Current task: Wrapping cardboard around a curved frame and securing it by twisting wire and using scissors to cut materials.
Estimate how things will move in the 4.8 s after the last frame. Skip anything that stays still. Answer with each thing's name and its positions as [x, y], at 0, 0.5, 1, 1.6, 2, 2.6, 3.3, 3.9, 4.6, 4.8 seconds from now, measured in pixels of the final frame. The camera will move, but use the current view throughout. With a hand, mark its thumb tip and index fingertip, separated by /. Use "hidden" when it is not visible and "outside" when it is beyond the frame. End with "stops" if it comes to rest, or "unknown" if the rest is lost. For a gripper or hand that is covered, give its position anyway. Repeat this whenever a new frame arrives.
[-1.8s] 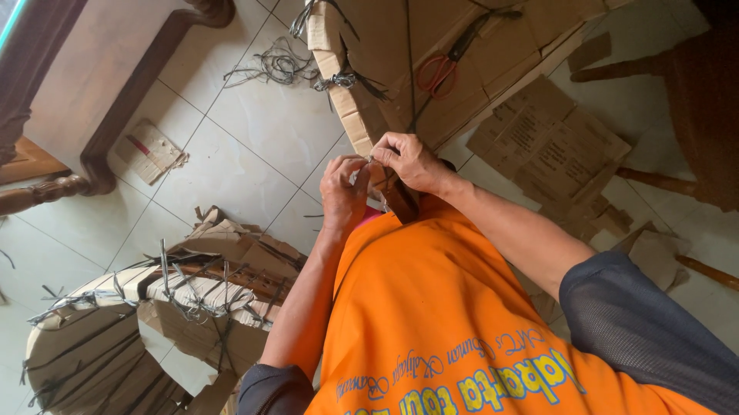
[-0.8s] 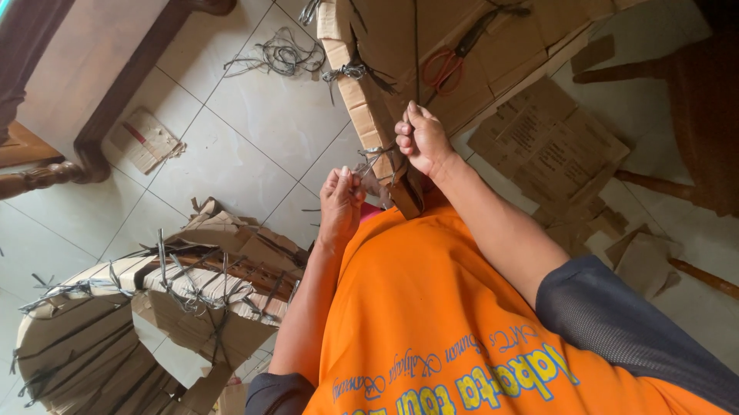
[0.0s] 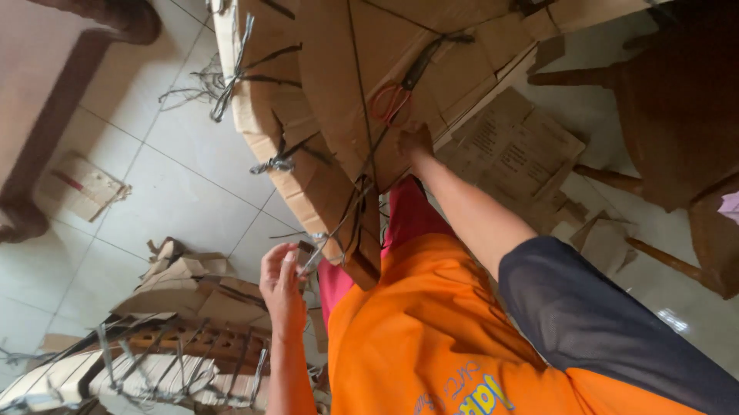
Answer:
red-handled scissors: [403, 89] [404, 86] [419, 98] [355, 288] [338, 318] [309, 284] [266, 270] [245, 209] outside outside
piece of gray twine: [309, 258] [319, 250] [287, 232] [280, 243] [273, 246] [264, 247] [222, 226] [108, 201] [50, 155] outside
left hand: [292, 253]/[288, 244] [313, 232]/[315, 225] [276, 240]/[275, 244] [264, 248]/[267, 245] [255, 250]/[257, 248] [257, 251]/[258, 251] [237, 223]/[239, 224] [99, 202]/[119, 210] [45, 152]/[59, 156] outside
right hand: [402, 130]/[408, 126] [398, 90]/[422, 90] [415, 114]/[415, 101] [355, 283]/[344, 264] [328, 321]/[326, 299] [300, 286]/[312, 282] [249, 266]/[261, 253] [237, 223]/[247, 189] outside outside

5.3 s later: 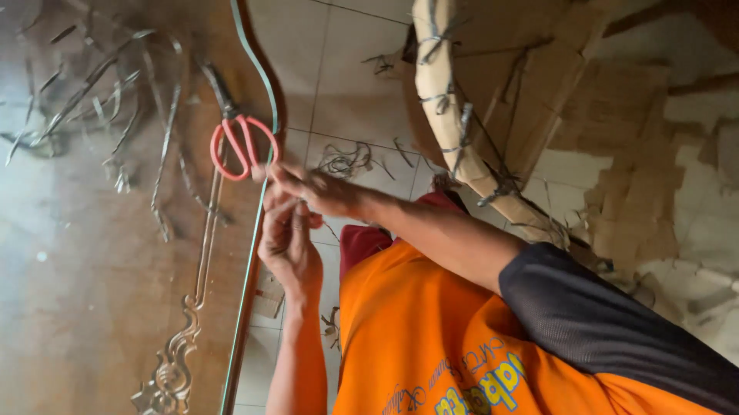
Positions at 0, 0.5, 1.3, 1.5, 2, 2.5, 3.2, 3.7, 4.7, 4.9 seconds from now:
piece of gray twine: [296, 201] [469, 194] [523, 193] [537, 182] [587, 180] [529, 193] [496, 221] [491, 221] [437, 201] [449, 195]
left hand: [300, 206]/[303, 205] [422, 164]/[424, 171] [502, 224]/[493, 223] [409, 214]/[387, 224] [375, 213]/[367, 221] [378, 221]/[371, 226] [390, 224]/[387, 231] [386, 218]/[385, 227] [401, 199]/[407, 204] [406, 192]/[401, 201]
right hand: [277, 167]/[263, 190] [514, 189]/[496, 201] [571, 157]/[556, 156] [642, 129]/[639, 130] [651, 128]/[643, 127] [536, 169]/[525, 168] [534, 171]/[528, 170] [535, 170]/[531, 167] [458, 154]/[459, 154] [452, 161]/[458, 168]

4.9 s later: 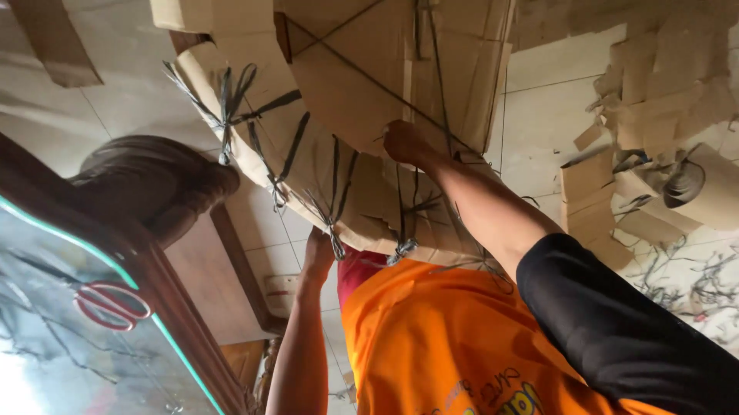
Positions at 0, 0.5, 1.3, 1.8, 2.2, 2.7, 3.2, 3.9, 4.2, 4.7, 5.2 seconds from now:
piece of gray twine: [400, 184] [404, 189] [382, 252] [369, 265] [357, 302] [389, 286] [380, 275] [381, 281] [394, 282] [385, 303] [379, 277]
left hand: [330, 227]/[334, 231] [346, 214]/[352, 217] [355, 250]/[362, 265] [336, 269]/[345, 281] [354, 295]/[360, 300] [389, 302]/[398, 312] [398, 302]/[400, 302] [381, 284]/[383, 266] [398, 283]/[401, 277] [371, 284]/[379, 282] [366, 276]/[381, 276]
right hand: [391, 143]/[400, 149] [376, 154]/[381, 161] [401, 231]/[399, 216] [396, 265]/[393, 248] [369, 337]/[352, 332] [396, 283]/[398, 282] [378, 269]/[411, 278] [383, 299]/[386, 307] [398, 297]/[403, 304] [404, 320]/[393, 321] [402, 299]/[393, 302]

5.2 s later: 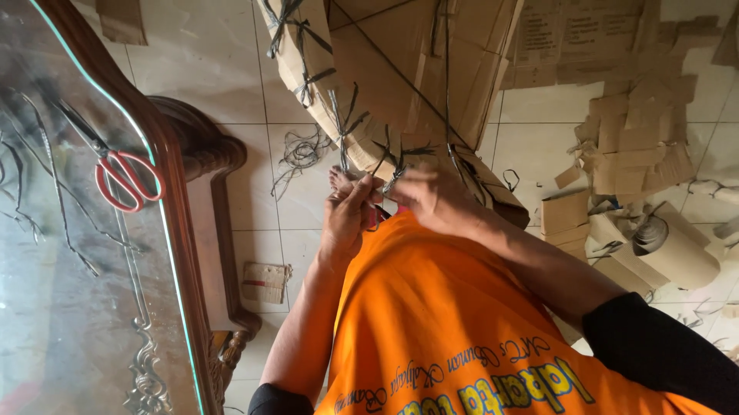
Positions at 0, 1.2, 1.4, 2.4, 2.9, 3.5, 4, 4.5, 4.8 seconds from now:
piece of gray twine: [380, 175] [375, 153] [379, 151] [358, 136] [355, 128] [368, 139] [377, 136] [363, 135] [362, 143]
left hand: [369, 175]/[380, 182] [347, 179]/[348, 183] [341, 190]/[345, 194] [339, 127]/[333, 134] [358, 152]/[356, 146] [363, 144]/[368, 146] [366, 151]/[373, 163] [366, 149]/[375, 154] [365, 151]/[371, 161]
right hand: [396, 194]/[389, 195] [406, 117]/[413, 127] [415, 115]/[417, 127] [376, 132]/[375, 138] [356, 126]/[367, 140] [377, 107]/[373, 112] [374, 87]/[366, 84] [376, 129]/[361, 118] [374, 155]/[353, 133]

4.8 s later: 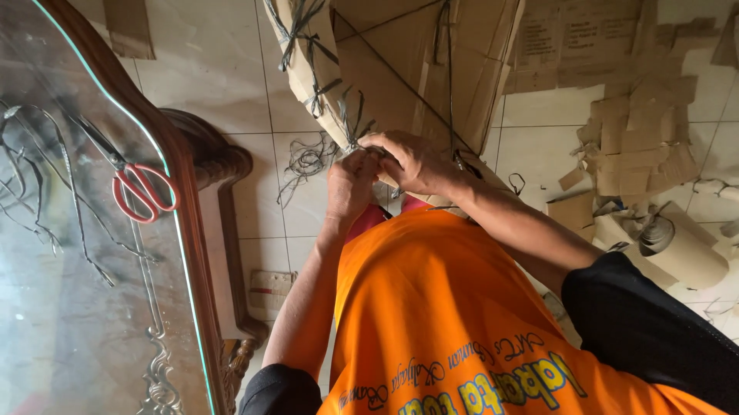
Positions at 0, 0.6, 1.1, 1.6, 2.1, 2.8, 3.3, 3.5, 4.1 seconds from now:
piece of gray twine: [372, 151] [372, 152] [373, 158] [375, 157] [373, 153] [376, 167] stops
left hand: [374, 159]/[380, 168] [374, 162]/[379, 166] [369, 158]/[375, 163] [369, 153]/[375, 163] [370, 156]/[371, 147] [377, 177]/[352, 151] [367, 172]/[367, 167] [372, 177]/[372, 166] [378, 174]/[373, 169]
right hand: [383, 162]/[363, 142] [381, 163]/[363, 136] [383, 159]/[378, 156] [382, 161]/[375, 155] [374, 168]/[373, 160] [385, 169]/[382, 170] [386, 173]/[384, 177] [379, 172]/[377, 173] [378, 169]/[376, 172]

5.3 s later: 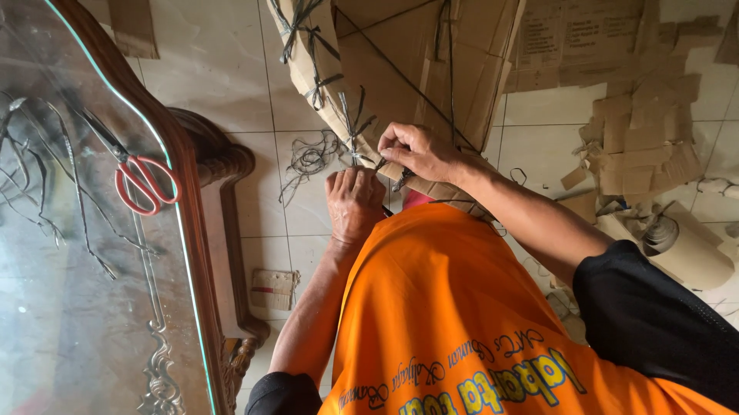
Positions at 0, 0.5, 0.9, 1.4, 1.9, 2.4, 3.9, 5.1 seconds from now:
piece of gray twine: [380, 164] [381, 151] [378, 143] [377, 135] [374, 138] [367, 142] [375, 126] [405, 121]
left hand: [370, 178]/[373, 179] [374, 167]/[369, 143] [383, 152]/[384, 154] [395, 154]/[396, 168] [383, 156]/[386, 173] [384, 159]/[384, 163] [346, 169]/[341, 183] [383, 155]/[386, 152]
right hand: [382, 154]/[382, 150] [385, 142]/[382, 134] [392, 140]/[385, 132] [400, 128]/[393, 125] [392, 133]/[384, 130] [364, 153]/[372, 154] [378, 134]/[382, 150] [402, 106]/[393, 116]

